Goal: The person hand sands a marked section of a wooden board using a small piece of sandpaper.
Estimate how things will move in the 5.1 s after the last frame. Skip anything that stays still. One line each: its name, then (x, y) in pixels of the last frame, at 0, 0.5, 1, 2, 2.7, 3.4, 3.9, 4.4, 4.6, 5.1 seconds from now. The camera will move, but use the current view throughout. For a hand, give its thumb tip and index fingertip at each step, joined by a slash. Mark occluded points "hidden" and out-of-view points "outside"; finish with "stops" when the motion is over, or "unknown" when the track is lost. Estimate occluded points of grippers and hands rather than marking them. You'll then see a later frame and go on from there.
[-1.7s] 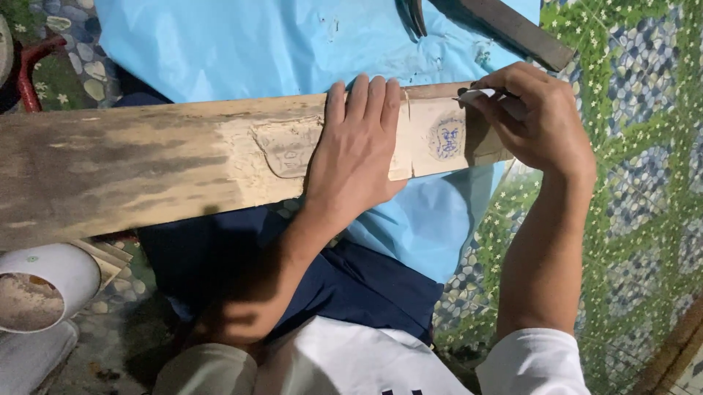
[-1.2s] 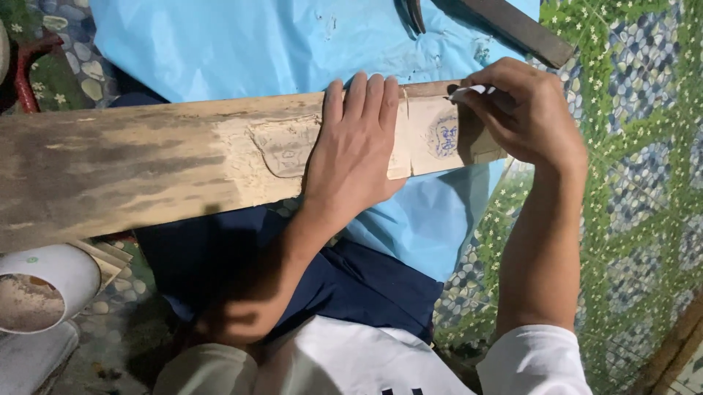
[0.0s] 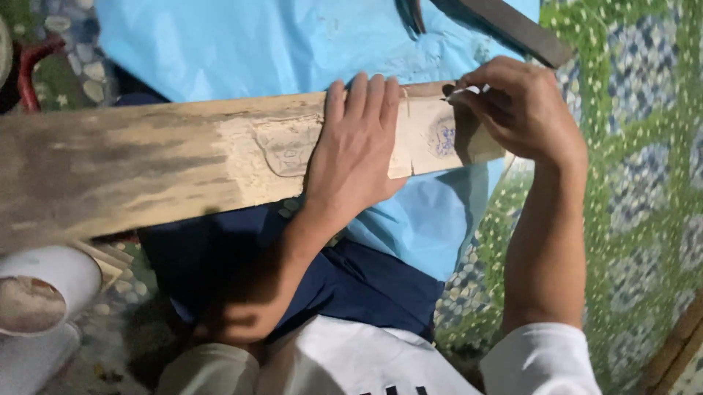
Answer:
small folded piece of sandpaper: (466, 92) (488, 91) (475, 94) (468, 93) (466, 89) (469, 92) (514, 75) (526, 110) (516, 120) (485, 106)
right hand: (464, 96)/(467, 87) (486, 100)/(484, 88) (470, 99)/(473, 90) (464, 98)/(469, 88) (466, 93)/(469, 82) (467, 100)/(470, 89) (513, 78)/(511, 69) (518, 116)/(530, 97) (508, 125)/(519, 108) (485, 109)/(494, 97)

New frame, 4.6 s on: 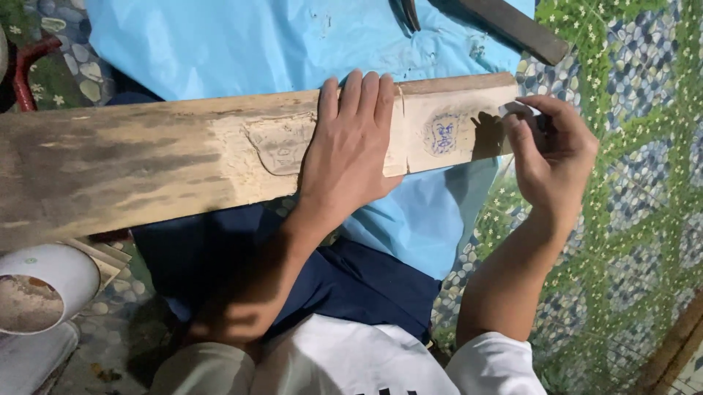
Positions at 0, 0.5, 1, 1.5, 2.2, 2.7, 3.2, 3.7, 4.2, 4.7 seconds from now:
small folded piece of sandpaper: (518, 114) (486, 100) (480, 92) (473, 92) (473, 90) (488, 74) (484, 76) (522, 126) (524, 171) (524, 148)
right hand: (510, 119)/(522, 102) (487, 104)/(495, 91) (479, 104)/(482, 83) (478, 97)/(480, 84) (476, 94)/(479, 83) (488, 80)/(494, 70) (480, 77)/(484, 74) (528, 131)/(535, 112) (532, 170)/(539, 159) (530, 152)/(538, 145)

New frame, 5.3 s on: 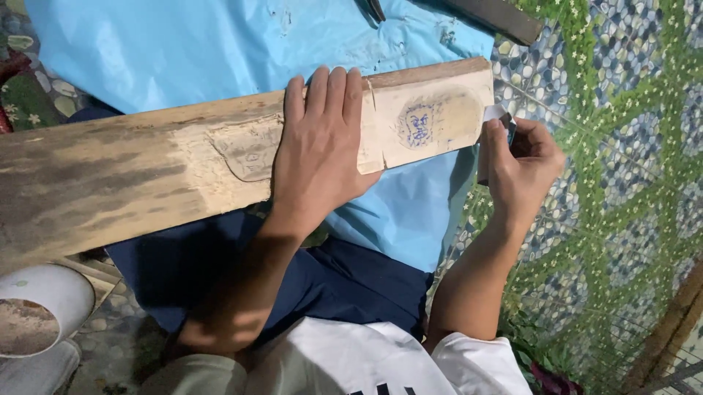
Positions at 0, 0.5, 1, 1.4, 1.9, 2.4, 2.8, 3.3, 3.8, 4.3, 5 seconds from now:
small folded piece of sandpaper: (491, 132) (487, 133) (487, 126) (486, 125) (485, 128) (486, 123) (484, 126) (480, 123) (485, 127) (483, 128) (490, 114)
right hand: (494, 124)/(504, 122) (495, 129)/(501, 122) (497, 113)/(503, 111) (497, 110)/(499, 116) (497, 119)/(500, 118) (495, 108)/(499, 113) (496, 120)/(501, 116) (494, 115)/(499, 115) (496, 114)/(503, 112) (495, 115)/(502, 104) (491, 100)/(500, 91)

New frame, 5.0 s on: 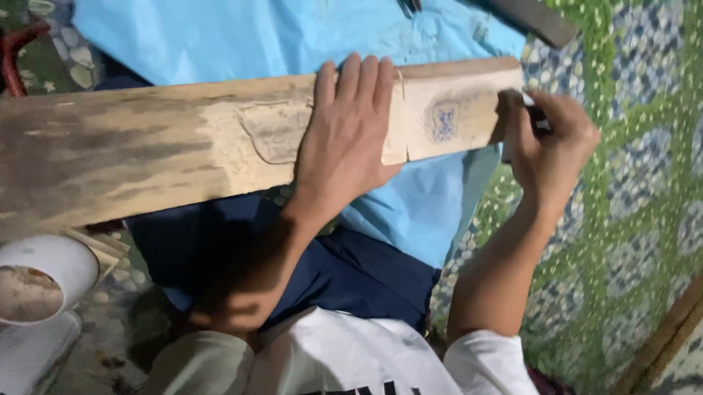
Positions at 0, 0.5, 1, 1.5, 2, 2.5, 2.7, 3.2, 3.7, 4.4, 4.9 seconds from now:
small folded piece of sandpaper: (514, 112) (516, 91) (527, 81) (525, 132) (534, 113) (528, 99) (523, 111) (524, 88) (512, 105) (516, 112) (523, 99)
right hand: (516, 98)/(527, 89) (511, 85)/(521, 77) (524, 83)/(532, 76) (533, 121)/(534, 111) (523, 113)/(529, 107) (520, 106)/(533, 92) (514, 117)/(526, 104) (517, 93)/(530, 79) (512, 115)/(523, 102) (510, 123)/(522, 110) (511, 104)/(524, 93)

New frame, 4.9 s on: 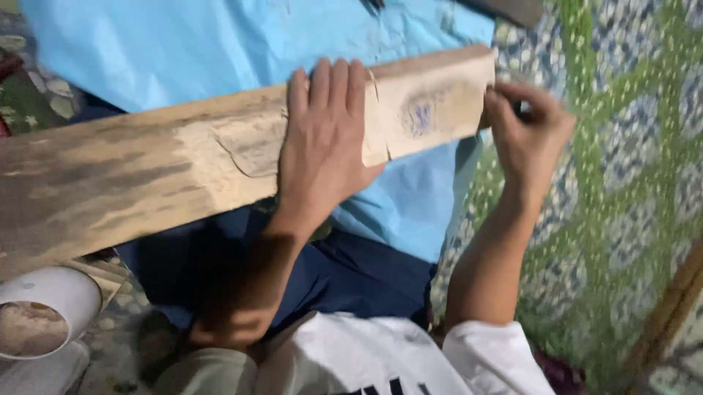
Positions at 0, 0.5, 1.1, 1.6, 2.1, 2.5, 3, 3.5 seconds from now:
small folded piece of sandpaper: (492, 91) (479, 116) (491, 110) (680, 109) outside stops
claw hammer with dark handle: (497, 3) (497, 3) (497, 3) (497, 3) (497, 3) outside outside (432, 259)
left hand: (390, 139)/(348, 62) (374, 146)/(347, 64) (365, 159)/(344, 69) (388, 209)/(381, 117) (357, 248)/(356, 180) (318, 271)/(308, 222) (292, 246)/(253, 217) (418, 223)/(445, 209)
right hand: (489, 95)/(501, 83) (479, 126)/(488, 115) (474, 114)/(484, 103) (472, 50)/outside outside outside outside (422, 268)/(427, 264)

